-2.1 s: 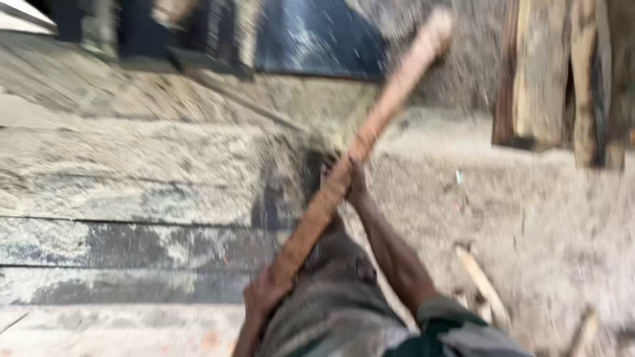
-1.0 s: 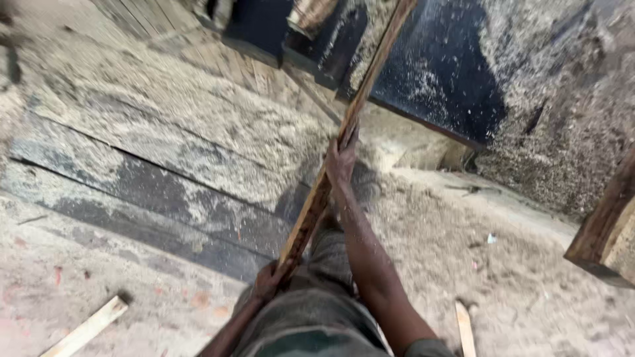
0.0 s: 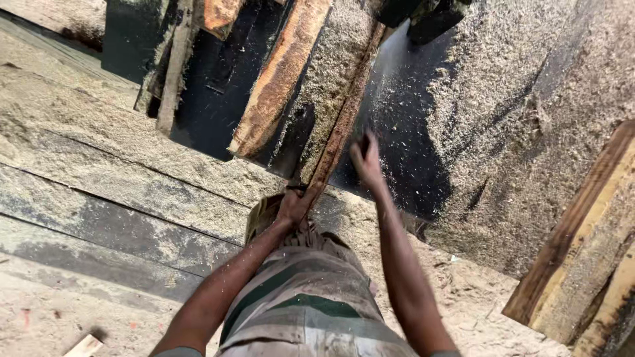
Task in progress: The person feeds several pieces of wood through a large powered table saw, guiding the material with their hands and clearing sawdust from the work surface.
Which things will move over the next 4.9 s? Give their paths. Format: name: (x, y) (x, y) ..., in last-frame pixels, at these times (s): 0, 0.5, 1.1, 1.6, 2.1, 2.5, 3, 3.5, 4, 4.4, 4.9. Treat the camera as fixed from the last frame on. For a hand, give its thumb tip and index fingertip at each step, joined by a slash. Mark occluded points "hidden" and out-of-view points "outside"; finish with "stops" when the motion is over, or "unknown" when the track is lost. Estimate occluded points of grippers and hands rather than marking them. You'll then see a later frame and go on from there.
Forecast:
thin reddish bark-edged plank: (347, 111) (358, 73) (376, 80) hidden hidden hidden hidden hidden hidden hidden hidden
curved pale yellow plank: hidden hidden hidden hidden outside outside (559, 324) (594, 313) (553, 284) (462, 314) (435, 289)
left hand: (318, 187)/(304, 203) (318, 167)/(310, 141) (344, 136)/(345, 112) (338, 179)/(332, 151) (320, 130)/(311, 116) (327, 240)/(326, 230) (380, 284)/(381, 269) (512, 309)/(486, 315) (486, 284)/(461, 262) (348, 339)/(340, 321) (289, 330)/(299, 335)
right hand: (352, 143)/(366, 128) (318, 137)/(342, 131) (353, 102)/(382, 97) (408, 261)/(442, 271) outside outside (487, 344)/outside (508, 297)/(520, 326) (502, 310)/(470, 286) (459, 311)/(428, 271) (439, 305)/(404, 268)

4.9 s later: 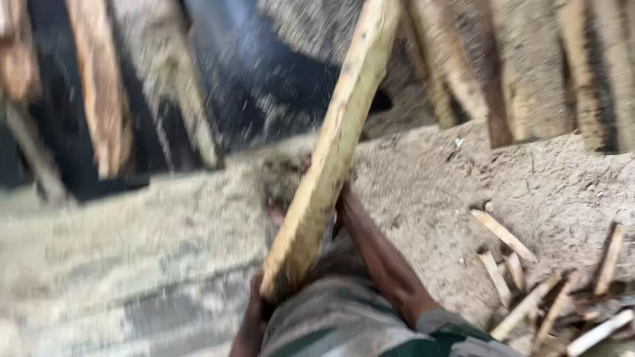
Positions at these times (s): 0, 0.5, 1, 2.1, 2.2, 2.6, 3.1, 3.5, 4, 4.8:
curved pale yellow plank: (335, 144) (281, 141) (237, 156) (202, 21) (201, 16) (217, 25) (210, 26) (214, 4) outside outside
left hand: (265, 269)/(290, 269) (306, 247)/(298, 241) (275, 253)/(275, 247) (245, 93)/(194, 77) (235, 70)/(179, 54) (265, 105)/(216, 77) (239, 108)/(219, 91) (212, 51)/(188, 32) (252, 150)/(239, 142) (257, 193)/(251, 189)
right hand: (342, 152)/(311, 152) (286, 171)/(298, 171) (244, 182)/(259, 158) (220, 77)/(240, 46) (209, 56)/(230, 23) (229, 48)/(242, 25) (247, 70)/(253, 58) (222, 3)/outside outside (323, 63)/(337, 50)

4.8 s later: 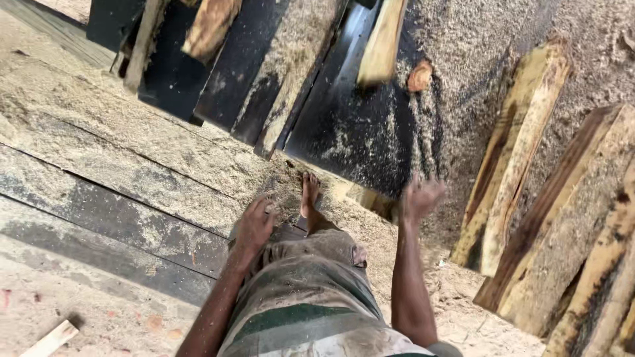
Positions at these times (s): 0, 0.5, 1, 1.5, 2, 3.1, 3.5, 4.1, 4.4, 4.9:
curved pale yellow plank: (383, 42) (357, 124) (304, 147) (303, 110) (309, 77) (318, 63) (328, 53) (359, 41) (377, 35) (380, 138)
left hand: (276, 215)/(271, 205) (297, 227)/(286, 211) (269, 249)/(265, 245) (265, 221)/(258, 218) (299, 165)/(276, 123) (288, 140)/(291, 114) (307, 89)/(303, 60) (232, 160)/(221, 132) (237, 143)/(229, 119) (265, 252)/(260, 232)
right hand: (415, 174)/(430, 173) (328, 159)/(360, 144) (272, 187)/(309, 173) (265, 163)/(303, 148) (289, 121)/(311, 124) (320, 114)/(326, 101) (365, 63)/(383, 47) (379, 253)/(398, 249) (360, 255)/(367, 254) (364, 160)/(391, 154)

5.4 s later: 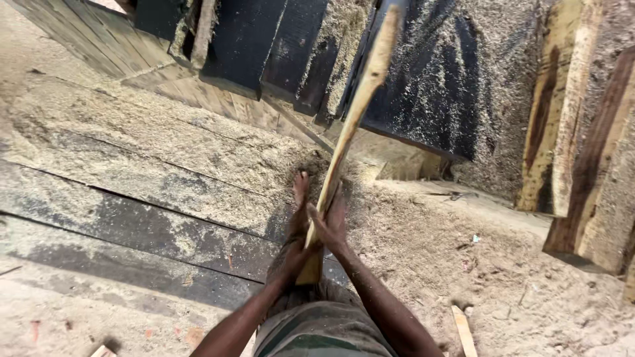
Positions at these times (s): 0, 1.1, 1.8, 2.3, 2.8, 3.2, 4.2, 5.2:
curved pale yellow plank: (347, 134) (360, 52) (361, 72) (368, 21) hidden hidden hidden hidden
thick speckled timber piece: (559, 107) (559, 107) (559, 107) (559, 107) (559, 107) outside (421, 119) (363, 188)
left hand: (322, 243)/(320, 237) (345, 177)/(322, 140) (339, 139)/(345, 118) (283, 113)/(275, 90) (280, 147)/(268, 120) (351, 198)/(347, 181) (342, 215)/(335, 203) (333, 268)/(321, 249)
right hand: (315, 200)/(345, 179) (332, 127)/(347, 117) (358, 128)/(360, 110) (402, 168)/(390, 161) (509, 255)/(482, 243) (535, 253)/(512, 238) (390, 195)/(390, 185) (367, 216)/(376, 204)

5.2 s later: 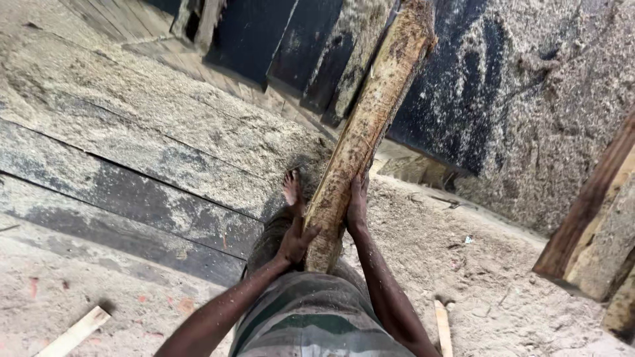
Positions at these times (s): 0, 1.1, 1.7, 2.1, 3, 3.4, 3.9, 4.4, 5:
thick speckled timber piece: (365, 134) (402, 51) (407, 44) (397, 43) (407, 28) (436, 20) outside outside hidden
left hand: (318, 231)/(308, 214) (369, 127)/(360, 99) (387, 98)/(367, 71) (347, 140)/(351, 112) (356, 118)/(368, 84) (379, 96)/(392, 56) (409, 49)/(411, 16) (360, 132)/(357, 113) (305, 272)/(303, 283)
right hand: (357, 185)/(367, 178) (410, 77)/(418, 81) (421, 45)/(425, 45) (385, 119)/(401, 108) (402, 89)/(418, 76) (426, 63)/(443, 51) (451, 17)/(469, 6) outside (434, 43)/(464, 18)

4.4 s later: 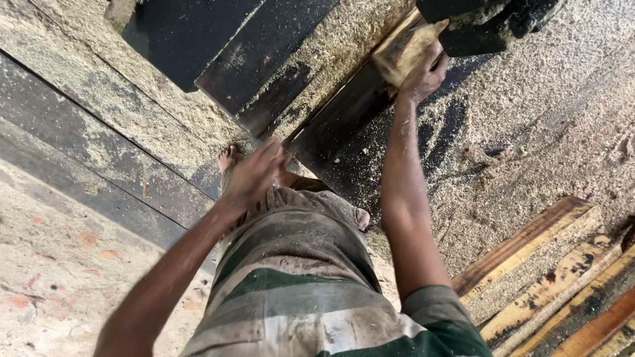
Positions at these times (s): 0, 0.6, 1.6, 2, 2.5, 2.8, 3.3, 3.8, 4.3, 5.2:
thick speckled timber piece: (409, 50) hidden (369, 187) (324, 187) (297, 200) (275, 212) (299, 177) (321, 123) (353, 92) (349, 93)
left hand: (277, 163)/(280, 141) (185, 277)/(180, 287) (345, 233)/(336, 214) (287, 212)/(274, 196) (235, 257)/(226, 220) (192, 299)/(190, 277) (197, 272)/(198, 253) (241, 234)/(229, 183) (319, 175)/(318, 116) (270, 155)/(281, 130)
right hand: (437, 40)/(451, 45) (376, 97)/(408, 86) (353, 245)/(342, 225) (303, 222)/(296, 211) (280, 248)/(284, 232) (226, 275)/(257, 252) (239, 242)/(255, 227) (253, 191)/(294, 186) (311, 130)/(352, 134) (325, 159)/(332, 141)

